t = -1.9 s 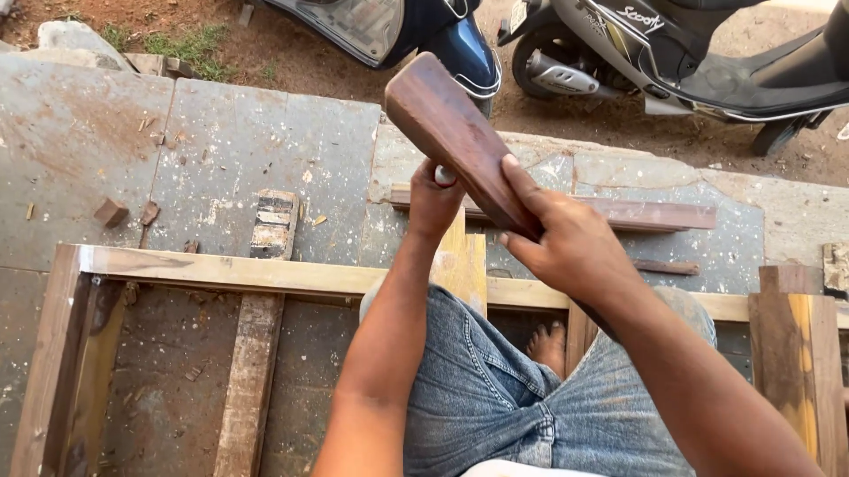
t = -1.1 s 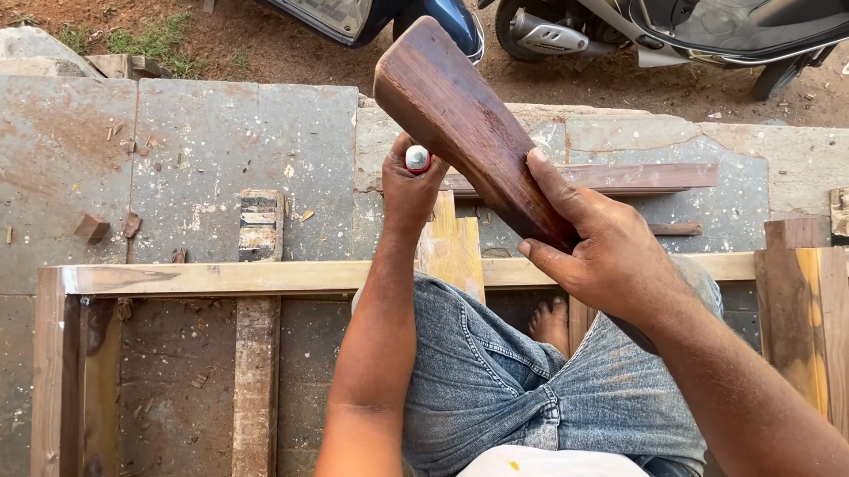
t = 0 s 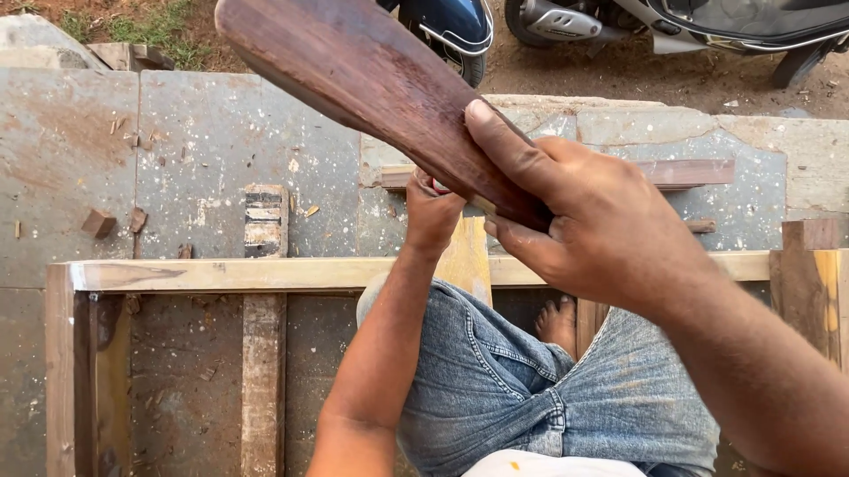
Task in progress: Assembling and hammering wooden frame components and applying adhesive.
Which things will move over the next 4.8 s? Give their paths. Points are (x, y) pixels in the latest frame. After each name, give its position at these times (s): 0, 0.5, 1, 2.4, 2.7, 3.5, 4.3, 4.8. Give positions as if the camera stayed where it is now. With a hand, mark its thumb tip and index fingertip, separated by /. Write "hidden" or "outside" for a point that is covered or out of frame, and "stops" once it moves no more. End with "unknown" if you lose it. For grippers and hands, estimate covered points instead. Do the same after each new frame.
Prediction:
dark wooden club mallet: (451, 146) (473, 193) (535, 148) (582, 336) (587, 343) (616, 299) (584, 228) (552, 156)
chisel with red and grey handle: (436, 184) (420, 183) (405, 182) (364, 120) (386, 111) (474, 186) (466, 181) (452, 182)
left hand: (474, 174)/(470, 172) (475, 188)/(467, 175) (437, 160)/(424, 166) (381, 122)/(344, 91) (404, 112)/(370, 80) (539, 160)/(519, 153) (513, 150)/(500, 148) (492, 149)/(476, 146)
right hand: (493, 232)/(467, 112) (497, 237)/(465, 165) (540, 219)/(554, 117) (588, 353)/(594, 323) (588, 364)/(596, 320) (618, 324)/(623, 279) unknown

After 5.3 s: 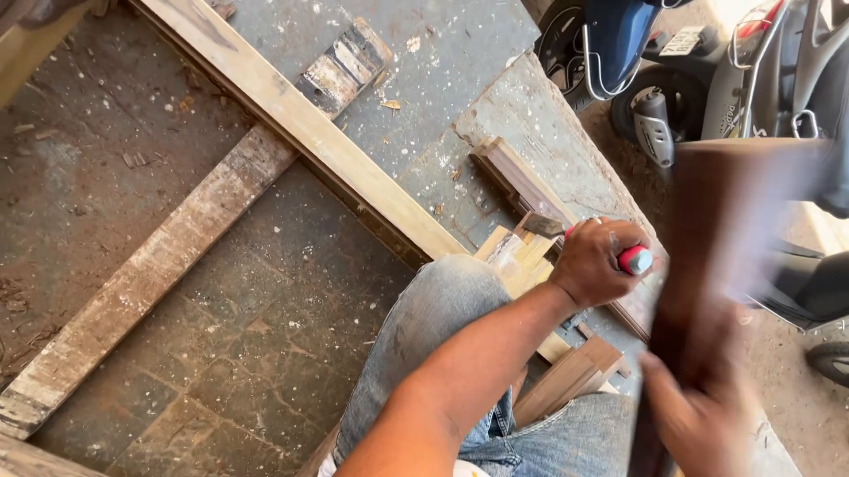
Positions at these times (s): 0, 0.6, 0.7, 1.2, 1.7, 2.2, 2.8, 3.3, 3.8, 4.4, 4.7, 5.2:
dark wooden club mallet: (699, 318) (707, 307) (686, 316) (631, 392) (540, 407) (534, 403) (534, 403) (534, 403) (534, 403) (536, 430) (532, 425) (533, 441)
chisel with red and grey handle: (586, 241) (579, 221) (578, 231) (590, 176) (595, 163) (604, 165) (591, 158) (599, 160) (610, 166) (651, 209) (649, 207) (635, 213)
left hand: (648, 258)/(638, 247) (646, 247)/(633, 238) (648, 253)/(631, 240) (646, 166)/(624, 164) (621, 136)/(596, 137) (625, 137)/(601, 139) (623, 137)/(601, 135) (629, 140)/(606, 138) (613, 166)/(622, 128) (676, 225)/(666, 195) (676, 225)/(667, 194) (662, 219)/(650, 200)
right hand: (654, 351)/(743, 297) (645, 354)/(737, 299) (638, 350)/(724, 296) (610, 432)/(654, 385) (543, 429)/(575, 383) (569, 323)/(569, 306) (495, 199)/(503, 211) (513, 196)/(512, 188) (564, 334)/(570, 319) (537, 416)/(555, 374) (535, 409)/(549, 375) (534, 417)/(560, 375)

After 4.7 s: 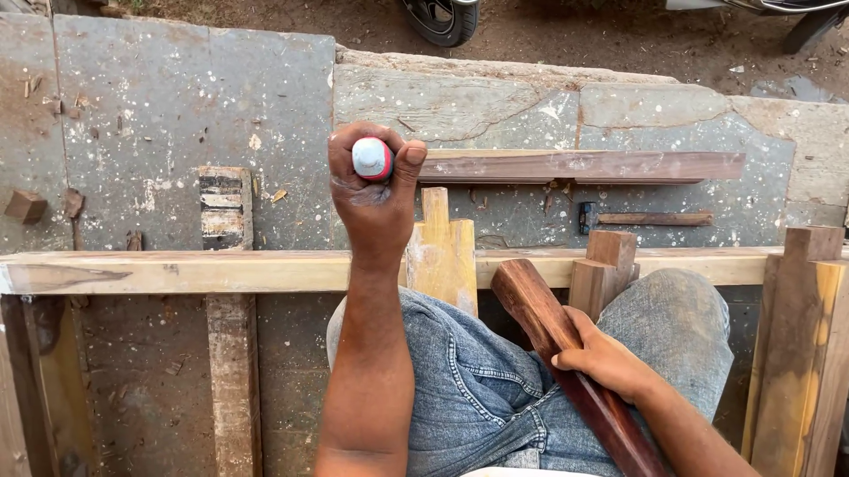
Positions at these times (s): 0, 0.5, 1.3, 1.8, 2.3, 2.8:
dark wooden club mallet: (576, 368) (577, 386) (568, 395) (688, 398) (790, 376) (800, 390)
chisel with red and grey handle: (381, 162) (399, 165) (496, 180) (554, 199) (782, 250) (791, 268)
left hand: (424, 151)/(385, 137) (433, 144)/(403, 142) (515, 151)/(477, 147) (572, 169)/(540, 171) (819, 272)/(797, 240) (844, 302)/(829, 257)
right hand: (553, 357)/(567, 306) (546, 369)/(567, 304) (564, 416)/(576, 338) (719, 440)/(699, 357) (810, 407)/(779, 354) (821, 410)/(787, 369)

